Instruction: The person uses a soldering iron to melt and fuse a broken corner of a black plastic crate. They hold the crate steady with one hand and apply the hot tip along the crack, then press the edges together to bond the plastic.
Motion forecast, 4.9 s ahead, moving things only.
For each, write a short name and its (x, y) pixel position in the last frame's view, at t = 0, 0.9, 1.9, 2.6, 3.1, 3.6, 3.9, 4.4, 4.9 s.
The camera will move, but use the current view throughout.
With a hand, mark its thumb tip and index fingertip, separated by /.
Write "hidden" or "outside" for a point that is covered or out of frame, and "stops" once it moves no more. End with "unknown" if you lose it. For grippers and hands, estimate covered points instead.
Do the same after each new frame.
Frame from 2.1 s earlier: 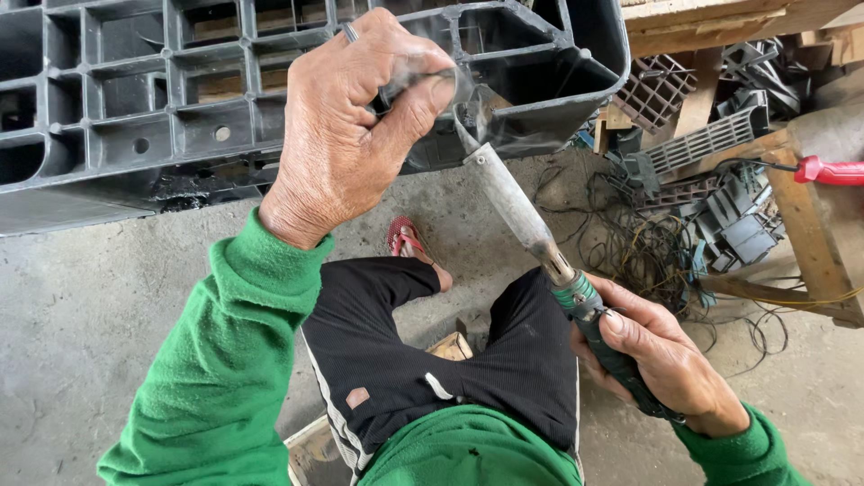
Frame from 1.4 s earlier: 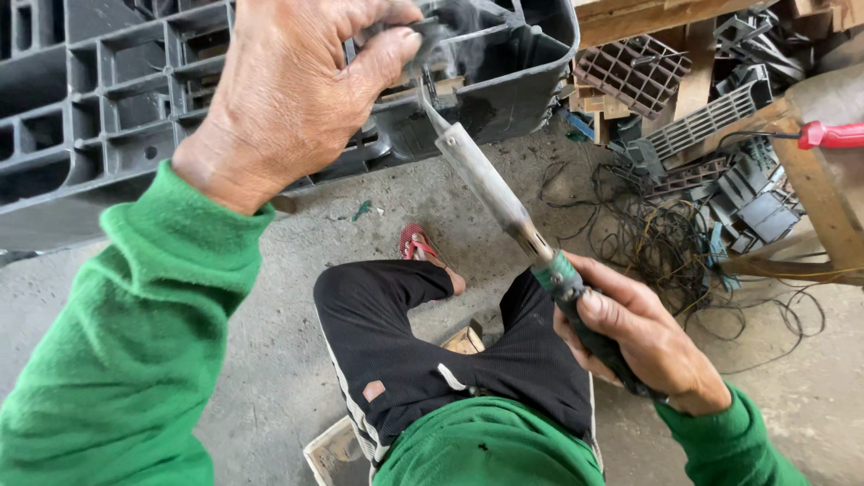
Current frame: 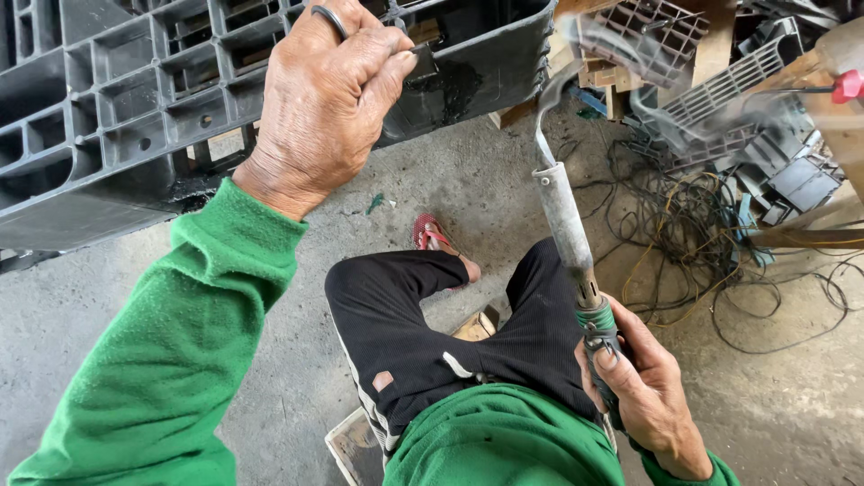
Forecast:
soldering iron with green and black handle: (586, 286) (601, 287) (576, 271) (581, 270) (553, 259) (538, 246) (537, 245) (529, 252) (525, 247)
small black plastic piece: (420, 61) (417, 70) (402, 85) (401, 84) (401, 84) (401, 84) (401, 84) (394, 104) (391, 108)
left hand: (403, 65)/(408, 47) (403, 76)/(398, 66) (411, 91)/(394, 73) (370, 55)/(359, 51) (386, 52)/(378, 48) (364, 21)/(355, 1) (408, 109)/(385, 59) (383, 112)/(378, 108) (387, 120)/(369, 122)
right hand: (603, 351)/(595, 297) (618, 352)/(609, 295) (549, 349)/(550, 283) (559, 343)/(551, 274) (543, 320)/(542, 278) (552, 307)/(541, 263) (559, 299)/(541, 255) (559, 299)/(536, 260) (558, 292)/(536, 260)

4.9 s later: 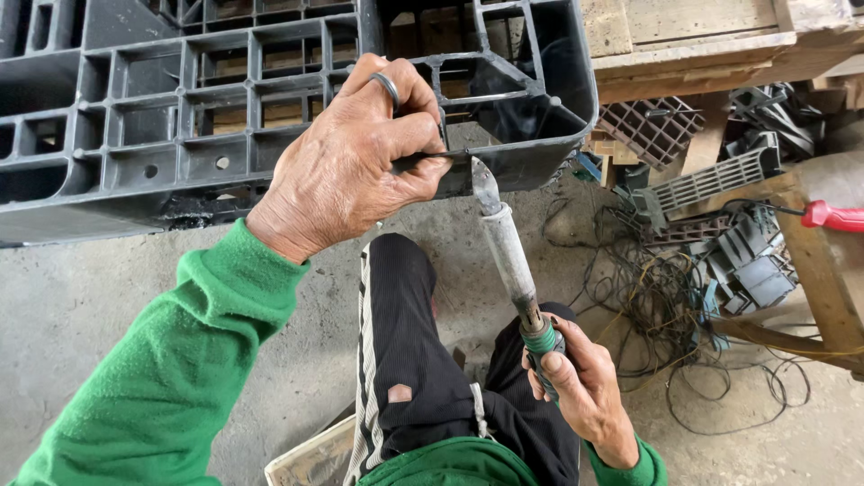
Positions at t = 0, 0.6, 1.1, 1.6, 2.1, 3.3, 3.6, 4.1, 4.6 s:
soldering iron with green and black handle: (527, 305) (521, 299) (514, 302) (510, 293) (510, 306) (497, 299) stops
small black plastic piece: (450, 157) (441, 159) (447, 166) (461, 168) (467, 163) (452, 168) (446, 165) (433, 167) (437, 167)
left hand: (440, 165)/(425, 163) (370, 71)/(337, 98) (435, 160)/(428, 153) (440, 167)/(436, 160) (452, 164)/(441, 155) (429, 172)/(474, 140) (430, 164)/(461, 161) (426, 173)/(418, 153) (424, 175)/(409, 159)
right hand: (550, 358)/(532, 319) (542, 354)/(524, 333) (527, 353)/(516, 333) (522, 344)/(515, 318) (524, 354)/(512, 322) (504, 349)/(505, 313) stops

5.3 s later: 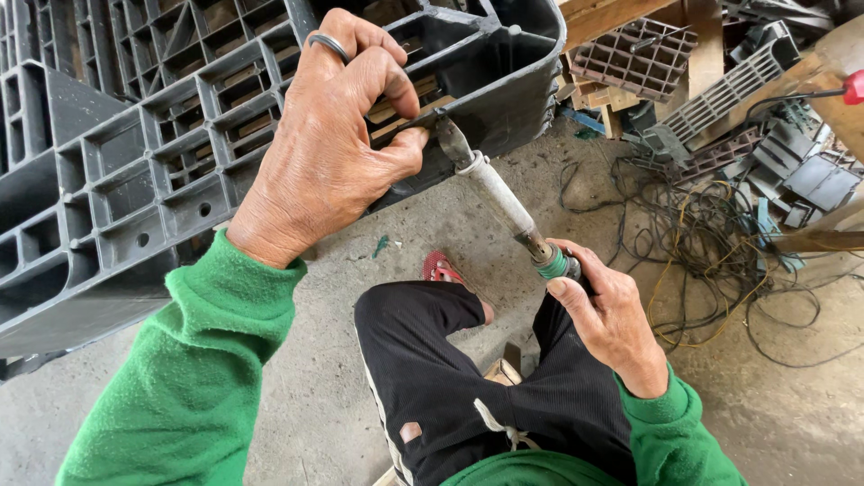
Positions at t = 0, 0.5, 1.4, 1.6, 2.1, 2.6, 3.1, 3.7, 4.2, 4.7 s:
soldering iron with green and black handle: (531, 239) (529, 258) (530, 244) (531, 241) (532, 241) (530, 240) (536, 251) (536, 252) (531, 251) (527, 240)
left hand: (416, 133)/(390, 120) (418, 136)/(391, 117) (404, 131)/(388, 122) (406, 133)/(389, 118) (406, 133)/(389, 122) (406, 135)/(393, 122) (406, 131)/(388, 119) (413, 134)/(393, 119) (409, 96)/(387, 108) (415, 128)/(401, 123)
right hand: (552, 282)/(551, 246) (554, 296)/(546, 272) (548, 284)/(539, 265) (546, 282)/(539, 265) (545, 280)/(538, 258) (542, 278)/(534, 260) (556, 292)/(543, 288) (557, 294)/(545, 291) (549, 290)/(541, 288) (546, 282)/(537, 276)

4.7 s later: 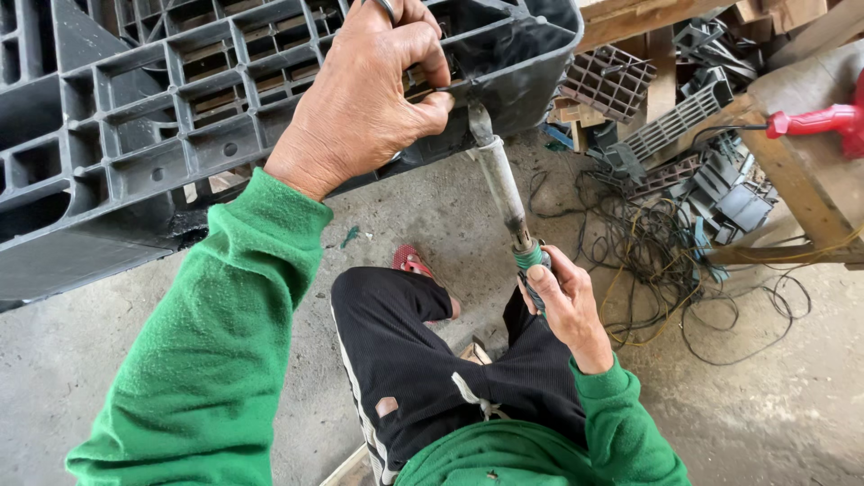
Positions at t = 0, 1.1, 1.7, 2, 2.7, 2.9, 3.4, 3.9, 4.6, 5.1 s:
soldering iron with green and black handle: (517, 229) (525, 223) (527, 233) (528, 230) (556, 225) (566, 214) (593, 189) (607, 170) (610, 184) (613, 178)
left hand: (437, 101)/(425, 93) (449, 105)/(429, 100) (445, 108)/(434, 92) (450, 109)/(438, 95) (452, 105)/(435, 93) (445, 107)/(430, 98) (440, 117)/(429, 105) stops
right hand: (532, 269)/(521, 265) (536, 257)/(537, 235) (545, 265)/(534, 266) (547, 265)/(535, 265) (575, 261)/(586, 233) (587, 247)/(598, 217) (616, 221)/(634, 187) (635, 200)/(656, 160) (642, 215)/(656, 175) (648, 210)/(664, 169)

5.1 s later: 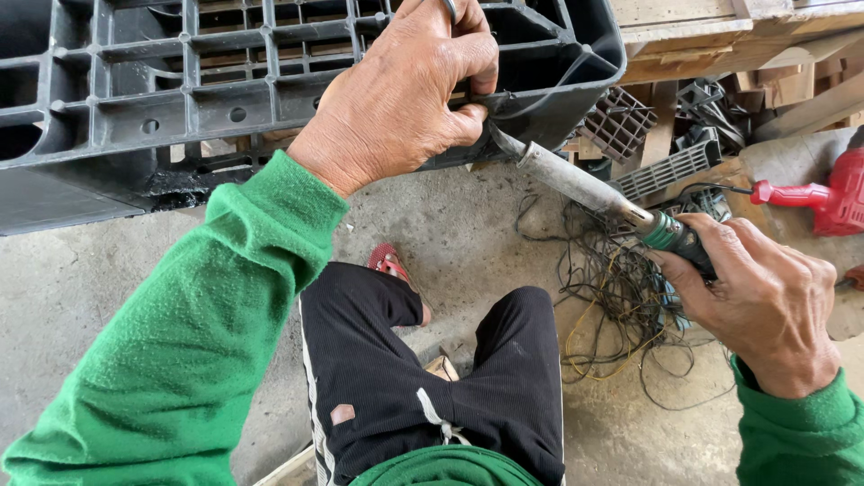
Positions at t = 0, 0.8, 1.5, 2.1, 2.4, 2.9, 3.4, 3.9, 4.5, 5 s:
right hand: (658, 253)/(685, 215) (653, 253)/(694, 217) (650, 255)/(693, 218) (653, 262)/(686, 224) (654, 261)/(689, 225) (654, 259)/(697, 222) (652, 258)/(693, 221) (655, 261)/(695, 223) (654, 254)/(695, 218) (660, 272)/(695, 232)

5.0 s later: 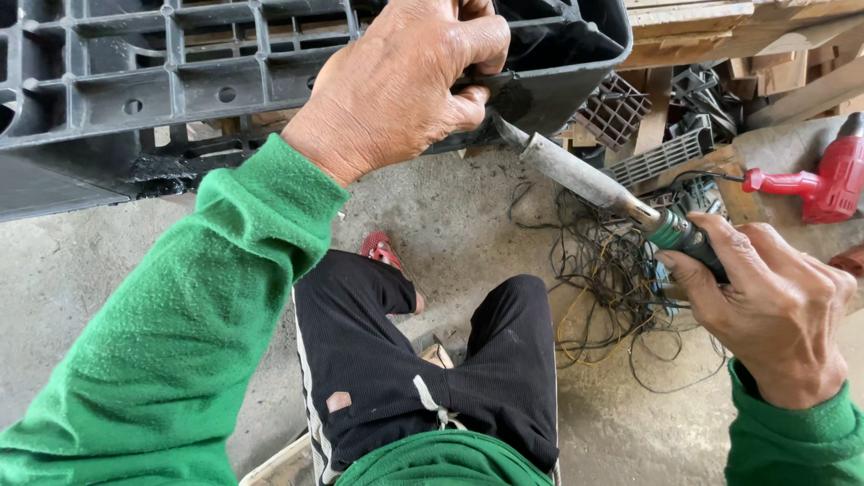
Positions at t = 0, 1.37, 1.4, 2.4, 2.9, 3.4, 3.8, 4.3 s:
soldering iron with green and black handle: (637, 209) (509, 255) (509, 256) (485, 256) (474, 257) (473, 264) (473, 258) (473, 255)
left hand: (476, 92)/(469, 77) (520, 40)/(506, 59) (520, 39)/(507, 60) (563, 50)/(549, 34) (560, 37)/(538, 31) (549, 35)/(531, 24) (549, 37)/(538, 26) (549, 48)/(532, 40)
right hand: (666, 254)/(701, 214) (516, 304)/(523, 276) (515, 304)/(523, 275) (492, 302)/(496, 279) (480, 301)/(485, 280) (479, 304)/(483, 278) (479, 300)/(485, 273) (476, 292)/(486, 269)

